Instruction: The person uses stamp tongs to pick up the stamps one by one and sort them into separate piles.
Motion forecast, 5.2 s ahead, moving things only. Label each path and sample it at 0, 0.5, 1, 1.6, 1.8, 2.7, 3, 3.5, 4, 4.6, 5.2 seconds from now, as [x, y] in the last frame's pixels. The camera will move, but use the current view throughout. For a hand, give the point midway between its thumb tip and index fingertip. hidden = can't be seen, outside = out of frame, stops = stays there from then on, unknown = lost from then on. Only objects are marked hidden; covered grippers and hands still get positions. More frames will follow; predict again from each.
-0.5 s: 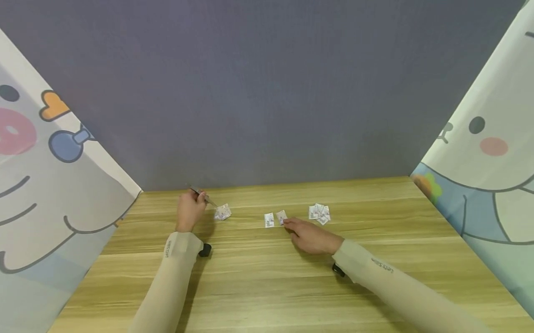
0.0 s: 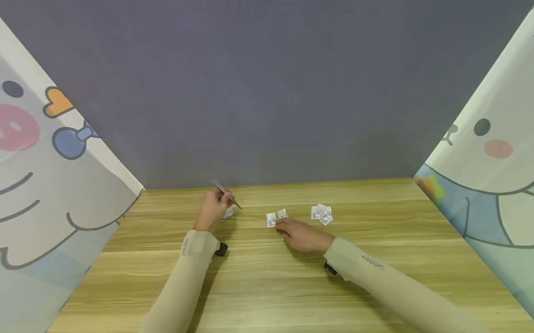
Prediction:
metal stamp tongs: [229, 196] [256, 197] [263, 198] [266, 199] [263, 198] [260, 197] [257, 191] [276, 187] [299, 188] [294, 187] [272, 191]
small white postage stamp: [271, 220] [271, 220] [271, 220] [271, 220] [271, 220] [270, 216] [271, 209] [288, 206] [312, 209] [306, 212] [306, 212]
left hand: [227, 194] [256, 197] [264, 198] [268, 203] [266, 202] [262, 201] [261, 195] [281, 192] [304, 192] [298, 190] [274, 195]
right hand: [278, 233] [275, 236] [275, 236] [274, 238] [274, 237] [276, 235] [288, 228] [310, 222] [325, 221] unknown

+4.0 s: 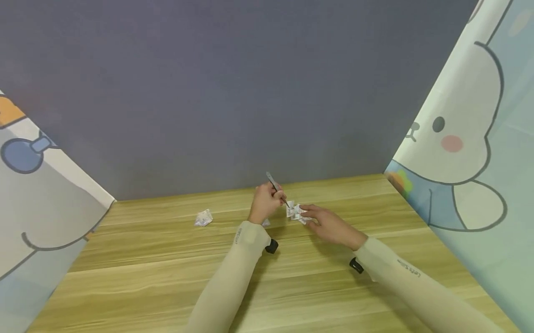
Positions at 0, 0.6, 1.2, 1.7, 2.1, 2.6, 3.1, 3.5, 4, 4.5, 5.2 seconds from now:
metal stamp tongs: [278, 190] [273, 189] [250, 194] [248, 199] [254, 200] [252, 203] [247, 201] [250, 202] [229, 197] [187, 200] [199, 200]
small cream postage stamp: [266, 223] [266, 223] [266, 223] [266, 223] [266, 223] [266, 223] [264, 218] [264, 218] [245, 214] [205, 216] [205, 217]
left hand: [283, 194] [277, 191] [253, 197] [251, 202] [257, 202] [255, 205] [251, 204] [253, 204] [230, 199] [188, 202] [204, 202]

